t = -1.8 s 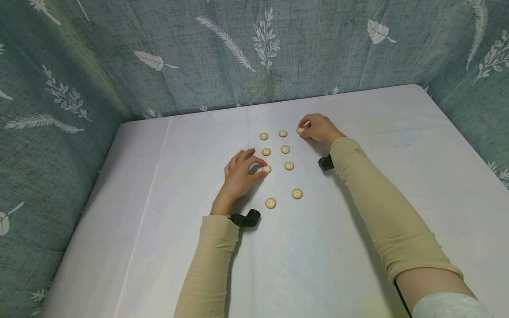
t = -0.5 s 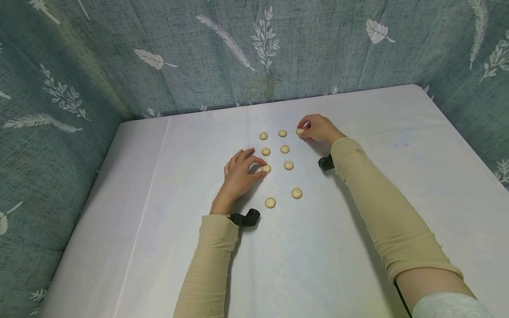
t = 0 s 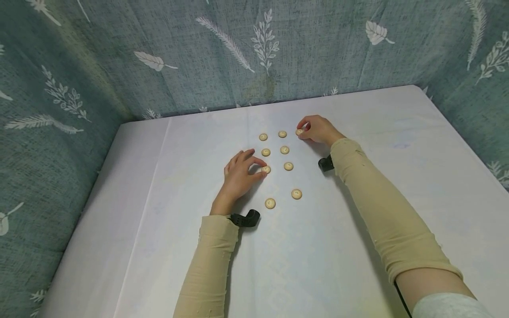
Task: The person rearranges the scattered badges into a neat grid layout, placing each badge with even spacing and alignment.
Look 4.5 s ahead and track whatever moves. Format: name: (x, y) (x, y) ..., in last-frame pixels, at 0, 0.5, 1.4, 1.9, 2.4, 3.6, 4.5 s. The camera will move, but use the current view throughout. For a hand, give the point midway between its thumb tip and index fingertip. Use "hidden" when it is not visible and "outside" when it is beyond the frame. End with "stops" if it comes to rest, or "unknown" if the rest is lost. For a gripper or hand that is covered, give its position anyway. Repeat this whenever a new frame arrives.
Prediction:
right hand: (292, 133) (292, 133) (304, 139) (301, 153) (298, 161) (291, 192) (289, 195)

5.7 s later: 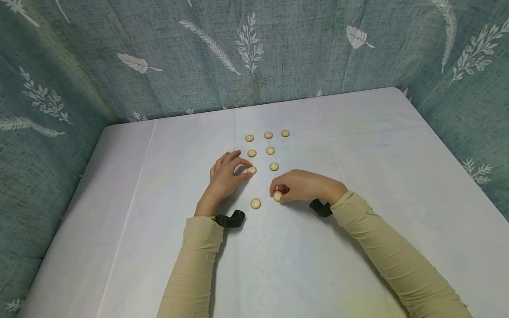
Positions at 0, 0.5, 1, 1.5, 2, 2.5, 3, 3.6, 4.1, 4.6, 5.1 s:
round cream badge: (278, 196) (280, 194) (285, 189) (288, 181) (293, 174) (295, 167) (296, 164) (294, 156) (290, 151) stops
right hand: (270, 198) (274, 196) (278, 192) (281, 183) (285, 176) (287, 170) (287, 165) (285, 157) (282, 152) (280, 149) (279, 149)

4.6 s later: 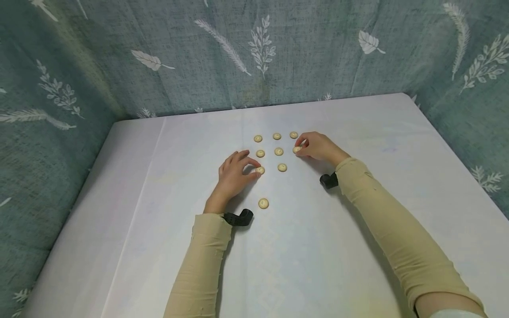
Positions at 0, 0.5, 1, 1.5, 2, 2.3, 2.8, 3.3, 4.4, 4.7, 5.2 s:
right hand: (289, 150) (288, 150) (289, 150) (290, 150) (291, 150) (290, 150) (291, 146) (290, 154) (288, 162) (286, 166) (280, 180)

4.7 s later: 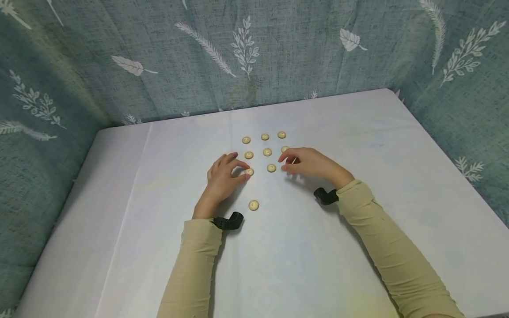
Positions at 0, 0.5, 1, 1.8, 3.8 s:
right hand: (274, 166) (268, 181) (261, 192) (250, 205) (250, 208)

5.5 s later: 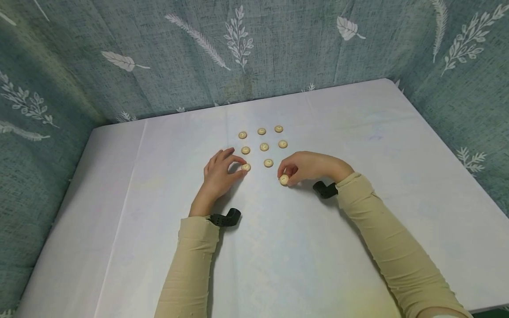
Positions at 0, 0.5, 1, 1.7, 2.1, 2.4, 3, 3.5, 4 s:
round cream badge: (284, 179) (293, 169) (293, 159) (288, 159) (287, 159) (287, 159) (288, 159) (287, 159) hidden
right hand: (279, 182) (286, 170) (285, 161) (281, 161) stops

